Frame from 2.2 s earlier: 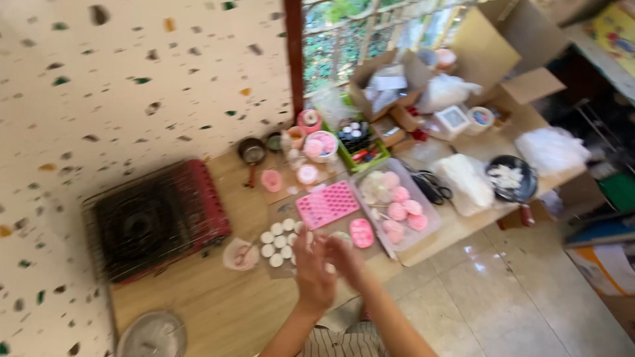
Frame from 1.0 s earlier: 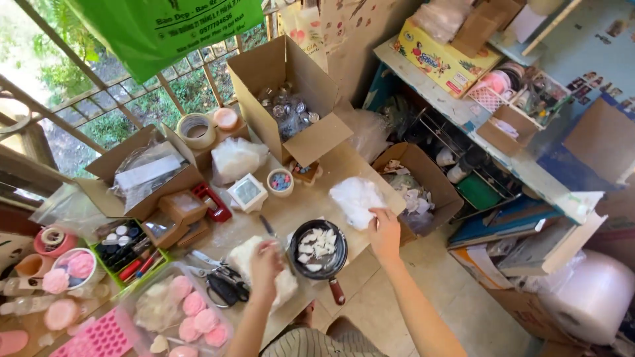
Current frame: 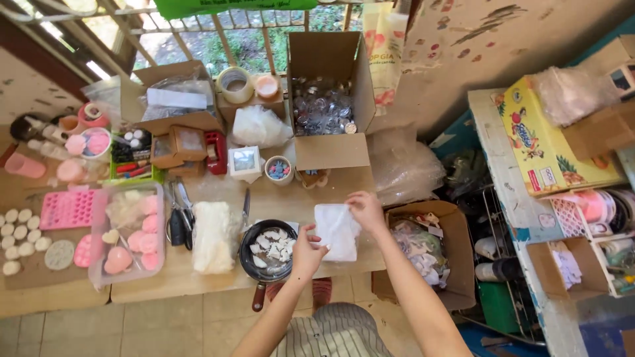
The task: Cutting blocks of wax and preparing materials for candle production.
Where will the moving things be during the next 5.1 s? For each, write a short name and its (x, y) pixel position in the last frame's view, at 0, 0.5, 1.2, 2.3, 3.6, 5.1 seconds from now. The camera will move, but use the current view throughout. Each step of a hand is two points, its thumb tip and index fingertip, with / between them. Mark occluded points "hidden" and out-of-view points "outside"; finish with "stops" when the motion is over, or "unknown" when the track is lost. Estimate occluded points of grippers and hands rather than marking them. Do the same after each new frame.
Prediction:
left hand: (326, 248)/(314, 228) (355, 255)/(353, 249) (305, 225)/(299, 232) (329, 245)/(334, 200) (306, 228)/(313, 228) (184, 242)/(176, 238)
right hand: (350, 210)/(344, 204) (342, 227)/(340, 231) (390, 234)/(388, 235) (338, 227)/(335, 223) (326, 228)/(323, 205) (311, 253)/(310, 234)

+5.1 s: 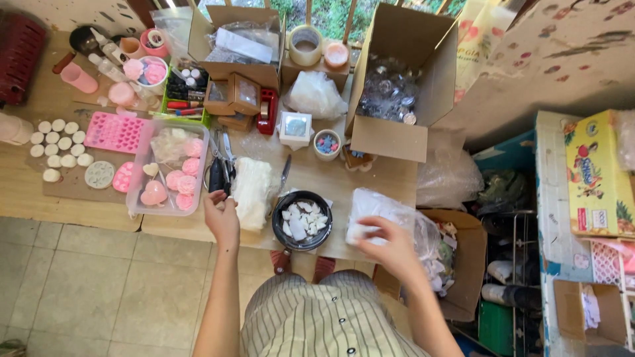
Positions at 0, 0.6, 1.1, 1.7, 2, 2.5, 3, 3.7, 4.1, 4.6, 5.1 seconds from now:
white wax chunk: (359, 233) (305, 211) (305, 211) (305, 211) (305, 211) (305, 211) (305, 211) (305, 211) hidden hidden hidden
left hand: (229, 198)/(221, 192) (233, 206)/(239, 211) (244, 215)/(241, 211) (239, 221)/(239, 216) (239, 218)/(239, 213) (238, 217)/(239, 212) (241, 215)/(242, 211) (225, 223)/(225, 217) (298, 216)/(316, 210) (402, 225)/(418, 223) (354, 207)/(353, 198)
right hand: (356, 243)/(357, 224) (404, 225)/(403, 229) (391, 221)/(397, 218) (394, 223)/(395, 233) (388, 225)/(393, 229) (390, 224)/(392, 213) (395, 220)/(393, 217) (354, 231)/(356, 226) (312, 236)/(316, 209) (396, 280)/(415, 254) (452, 222)/(452, 217)

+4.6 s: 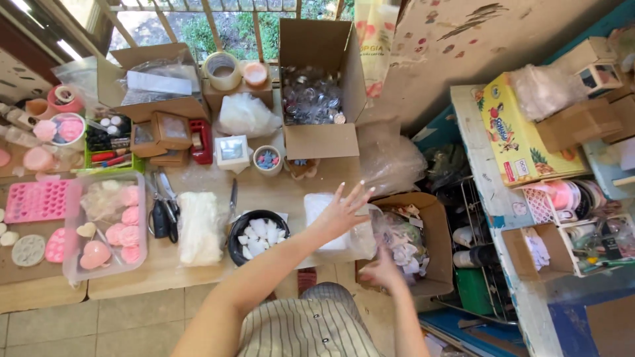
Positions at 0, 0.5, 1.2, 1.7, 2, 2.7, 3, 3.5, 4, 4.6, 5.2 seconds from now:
plastic bag of white wax blocks: (335, 222) (342, 207) (340, 217) (341, 211) (339, 213) (339, 224) (338, 223) (339, 225) (339, 220) (337, 213) (331, 208)
left hand: (352, 215)/(366, 209) (302, 211)/(299, 203) (304, 233)/(310, 220) (314, 204)/(321, 198) (307, 215)/(309, 206) (345, 198)/(342, 206) (338, 201)/(335, 201) (334, 205)/(335, 202) (336, 201)/(338, 197) (316, 188)/(318, 185) (308, 234)/(319, 227)
right hand: (365, 268)/(376, 238) (391, 200)/(390, 195) (383, 237)/(374, 224) (379, 207)/(373, 202) (370, 217)/(370, 214) (334, 209)/(331, 201) (343, 199)/(343, 198) (348, 214)/(347, 197) (342, 200)/(340, 201) (361, 221)/(359, 222) (322, 235)/(328, 207)

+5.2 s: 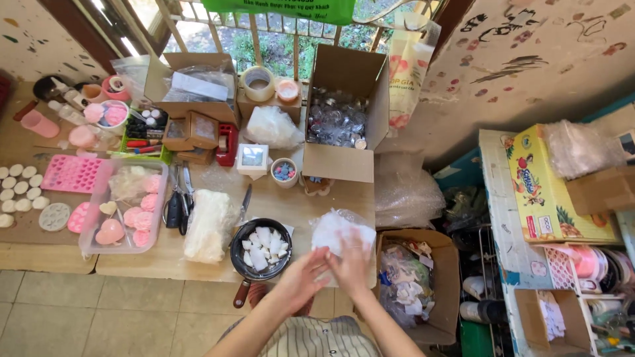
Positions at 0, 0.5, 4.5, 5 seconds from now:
left hand: (312, 254)/(325, 250) (183, 300)/(192, 304) unknown
right hand: (326, 259)/(337, 232) (349, 261)/(353, 216) unknown

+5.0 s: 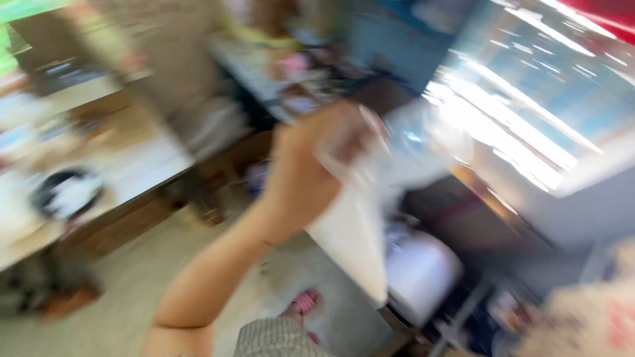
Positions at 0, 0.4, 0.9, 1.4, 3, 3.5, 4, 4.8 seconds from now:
plastic bag of white wax granules: (367, 208) (154, 261) (113, 209) (81, 104) hidden hidden hidden (122, 128)
left hand: (371, 143)/(373, 131) (168, 240)/(170, 238) (80, 187)/(79, 176) (77, 124)/(69, 111) outside outside outside outside

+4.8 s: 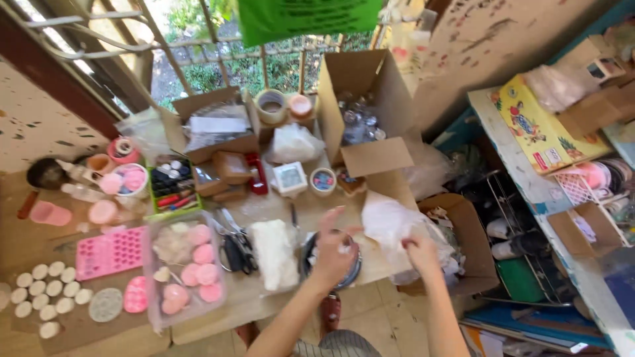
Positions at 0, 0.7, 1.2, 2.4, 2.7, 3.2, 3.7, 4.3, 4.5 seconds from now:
plastic bag of white wax granules: (392, 224) (404, 232) (396, 230) (386, 232) (385, 225) (383, 230) (381, 231) stops
left hand: (348, 245)/(354, 226) (386, 233)/(400, 209) (359, 228)/(379, 209) (351, 229)/(374, 206) (356, 240)/(376, 223) (356, 241)/(380, 216) (344, 231)/(368, 215) (343, 235)/(357, 212) (345, 234)/(356, 210)
right hand: (409, 243)/(404, 241) (375, 222)/(379, 215) (376, 222)/(377, 228) (355, 251)/(353, 249) (375, 219)/(378, 217) (369, 226)/(365, 225) (368, 233)/(361, 234) (346, 255)/(335, 253) (338, 262)/(331, 255)

